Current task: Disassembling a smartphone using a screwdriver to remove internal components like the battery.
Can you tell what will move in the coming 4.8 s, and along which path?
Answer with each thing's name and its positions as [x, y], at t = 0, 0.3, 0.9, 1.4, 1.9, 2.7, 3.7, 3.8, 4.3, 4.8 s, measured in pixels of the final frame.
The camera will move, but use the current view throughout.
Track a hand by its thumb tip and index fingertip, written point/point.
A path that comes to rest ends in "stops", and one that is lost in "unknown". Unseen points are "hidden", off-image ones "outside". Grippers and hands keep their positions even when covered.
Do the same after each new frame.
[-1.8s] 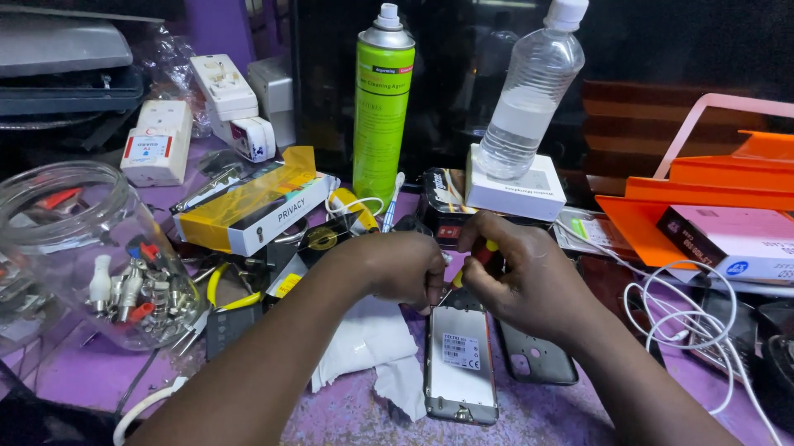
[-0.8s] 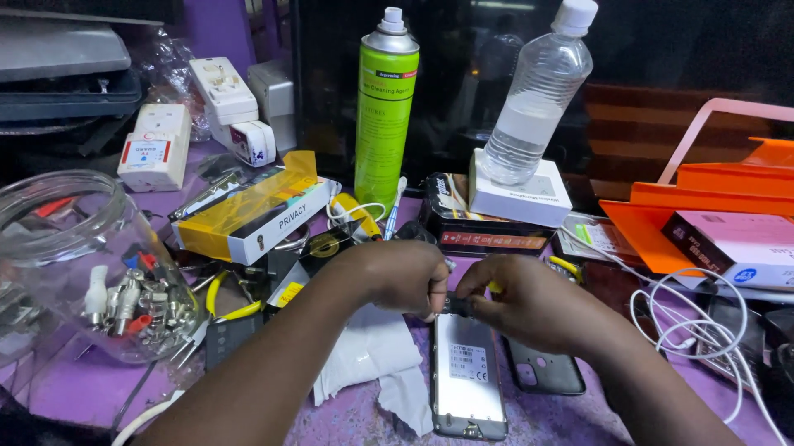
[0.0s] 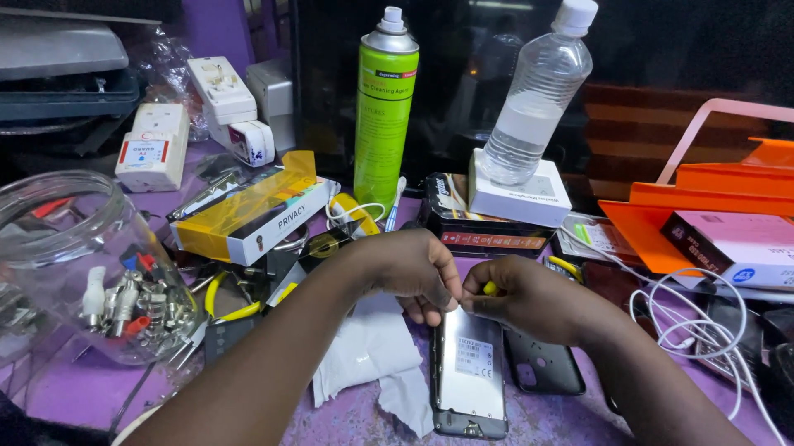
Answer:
red and yellow screwdriver: [490, 289] [493, 287] [573, 361] [549, 361] [494, 296] [505, 325] [508, 326] [508, 326] [509, 340] [517, 350]
silver metal plate with label: [471, 359] [468, 361] [468, 363] [463, 360] [446, 333] stops
left hand: [446, 307]/[454, 303] [439, 309]/[450, 304] [440, 316]/[444, 318] [431, 303]/[442, 317] [421, 282]/[419, 303] [417, 282]/[421, 277] [421, 287]/[422, 296] [420, 285]/[420, 289] [420, 285]/[420, 288] [419, 285]/[423, 299]
right hand: [470, 300]/[462, 312] [471, 299]/[463, 308] [548, 368]/[552, 362] [521, 366]/[527, 361] [470, 301]/[475, 295] [482, 334]/[483, 332] [480, 334]/[477, 325] [479, 332]/[475, 322] [483, 363]/[465, 362] [503, 363]/[484, 352]

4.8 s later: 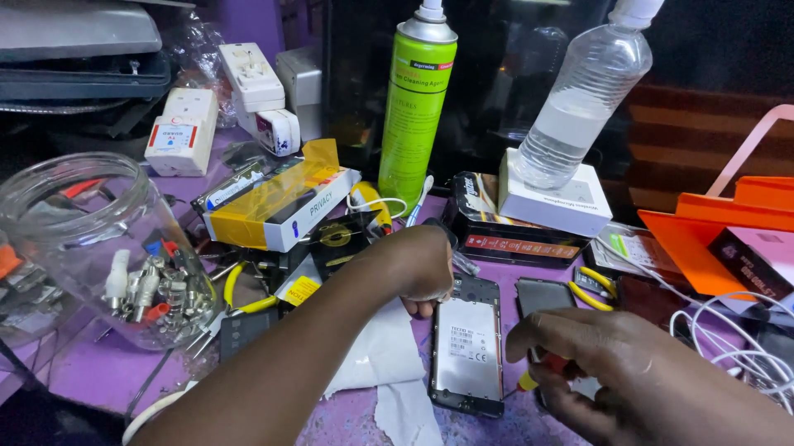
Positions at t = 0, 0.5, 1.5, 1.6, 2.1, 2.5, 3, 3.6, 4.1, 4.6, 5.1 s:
red and yellow screwdriver: [546, 369] [546, 365] [562, 336] [569, 335] [551, 348] [546, 356] [547, 359] [557, 341] [593, 342] [604, 312] [602, 315]
silver metal plate with label: [468, 346] [467, 346] [474, 345] [474, 344] [473, 345] [474, 346] [473, 344] [479, 344] [510, 314] [539, 286] [554, 288]
left hand: [441, 289]/[444, 304] [440, 286]/[446, 299] [451, 281]/[467, 299] [450, 278]/[465, 297] [444, 279]/[461, 303] [448, 281]/[462, 303] [447, 282]/[464, 301] [453, 271]/[469, 296] [460, 260]/[483, 274] [501, 247]/[511, 251] [510, 249]/[520, 254]
right hand: [530, 382]/[508, 368] [521, 363]/[506, 353] [537, 335]/[528, 325] [545, 337]/[536, 321] [528, 357]/[534, 357] [534, 376]/[528, 366] [528, 372]/[510, 361] [552, 345]/[533, 354] [545, 351]/[570, 399] [570, 327]/[566, 333] [561, 337]/[564, 342]

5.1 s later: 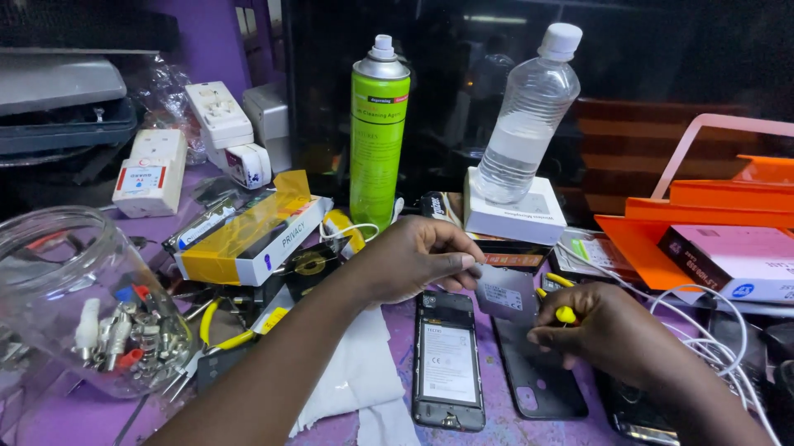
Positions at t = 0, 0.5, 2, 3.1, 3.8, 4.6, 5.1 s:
red and yellow screwdriver: [566, 315] [569, 309] [597, 318] [492, 386] [536, 333] [530, 332] [520, 347]
black smartphone: [448, 361] [448, 361] [448, 361] [447, 356] [466, 359] [457, 357] [449, 352]
silver metal plate with label: [506, 295] [514, 287] [528, 287] [518, 303] stops
left hand: [473, 260]/[483, 264] [478, 262]/[488, 260] [503, 324]/[529, 284] [416, 363]/[419, 337] [434, 424]/[442, 389] [432, 323]/[417, 327] [455, 315]/[430, 312]
right hand: [531, 339]/[533, 344] [541, 331]/[538, 325] [578, 335]/[552, 318] [466, 432]/[439, 391] [516, 311]/[503, 335] [496, 340]/[490, 335] [481, 360]/[470, 331]

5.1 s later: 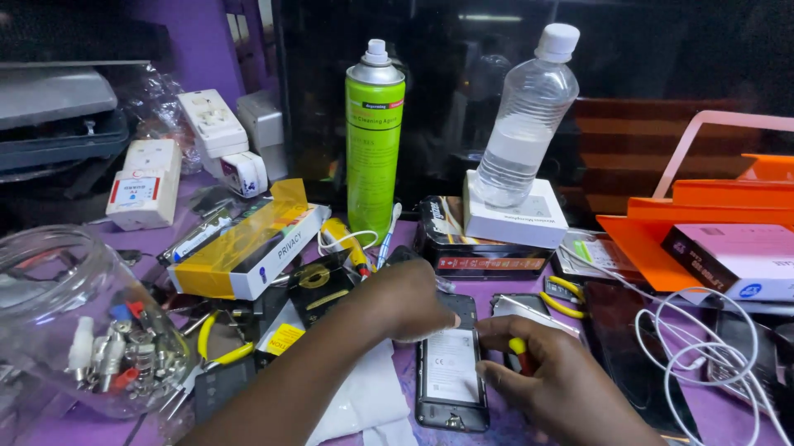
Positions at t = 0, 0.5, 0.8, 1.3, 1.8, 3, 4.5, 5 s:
red and yellow screwdriver: [522, 354] [520, 354] [510, 356] [510, 348] [511, 338] [487, 255] [472, 283] [466, 280]
black smartphone: [450, 362] [450, 364] [459, 385] [453, 386] [461, 320] [415, 228] [431, 259] [430, 255]
small black phone speaker cover: [452, 418] [452, 418] [472, 444] [456, 419] [437, 389] [432, 289] [428, 320] [435, 315]
left hand: [455, 324]/[430, 321] [478, 367]/[431, 317] [479, 373]/[437, 296] [469, 390]/[439, 301] [491, 301]/[483, 272] [391, 164]/[437, 182] [430, 195]/[445, 216] [416, 191]/[462, 229]
right hand: [483, 369]/[471, 338] [474, 366]/[467, 340] [467, 385]/[460, 333] outside/[446, 342] [465, 370]/[490, 259] [447, 303]/[443, 284] [435, 332]/[435, 317] [429, 338]/[432, 312]

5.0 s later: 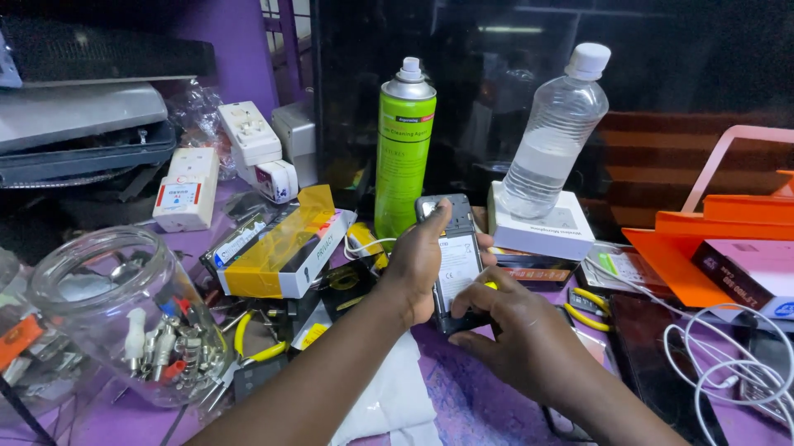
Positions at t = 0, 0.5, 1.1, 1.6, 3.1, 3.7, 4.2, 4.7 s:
red and yellow screwdriver: [491, 289] [486, 294] [485, 291] [505, 305] hidden hidden hidden hidden
small black phone speaker cover: [463, 322] [458, 326] [456, 326] [472, 314] [457, 360] [456, 368] [514, 323] [556, 344]
left hand: [443, 201]/[487, 239] [450, 204]/[481, 244] [449, 204]/[479, 242] [442, 201]/[482, 238] [444, 196]/[470, 224] [443, 194]/[477, 214] [438, 192]/[474, 215] [440, 195]/[484, 215]
right hand: [454, 345]/[457, 320] [455, 345]/[455, 323] [454, 345]/[453, 323] [467, 332]/[469, 311] [475, 372]/[482, 374] [484, 397]/[484, 392] [531, 357]/[532, 350] [521, 298]/[510, 313]

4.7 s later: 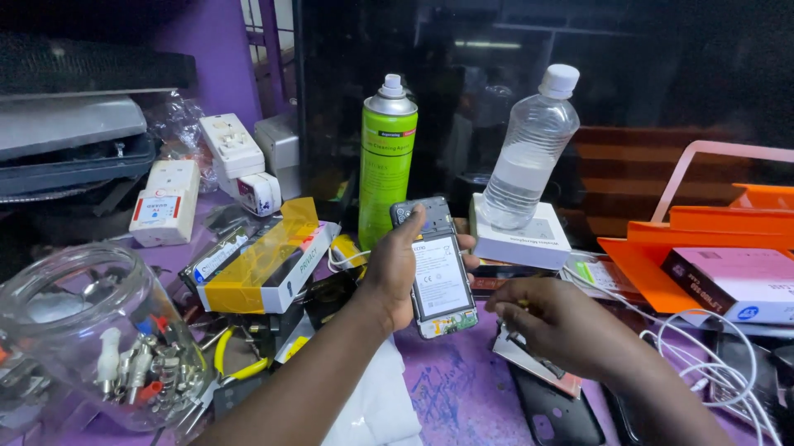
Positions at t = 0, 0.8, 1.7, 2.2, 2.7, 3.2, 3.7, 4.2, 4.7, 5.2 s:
black smartphone: [435, 268] [448, 257] [439, 256] [436, 255] [437, 255] [441, 256] [443, 259] [444, 260] [444, 258] [440, 249]
left hand: [420, 206]/[463, 225] [444, 219]/[485, 256] [445, 212]/[467, 243] [445, 215]/[467, 242] [451, 216]/[459, 247] [455, 220]/[463, 251] [454, 221]/[463, 252] [459, 227]/[464, 253] [453, 217]/[467, 248] [450, 214]/[465, 235]
right hand: [499, 306]/[489, 321] [470, 314]/[467, 308] [465, 321]/[462, 322] [468, 316]/[466, 329] [453, 317]/[452, 320] [455, 319]/[461, 323] [459, 314]/[457, 321] [460, 317]/[464, 322] [465, 314]/[461, 306] [453, 314]/[449, 303]

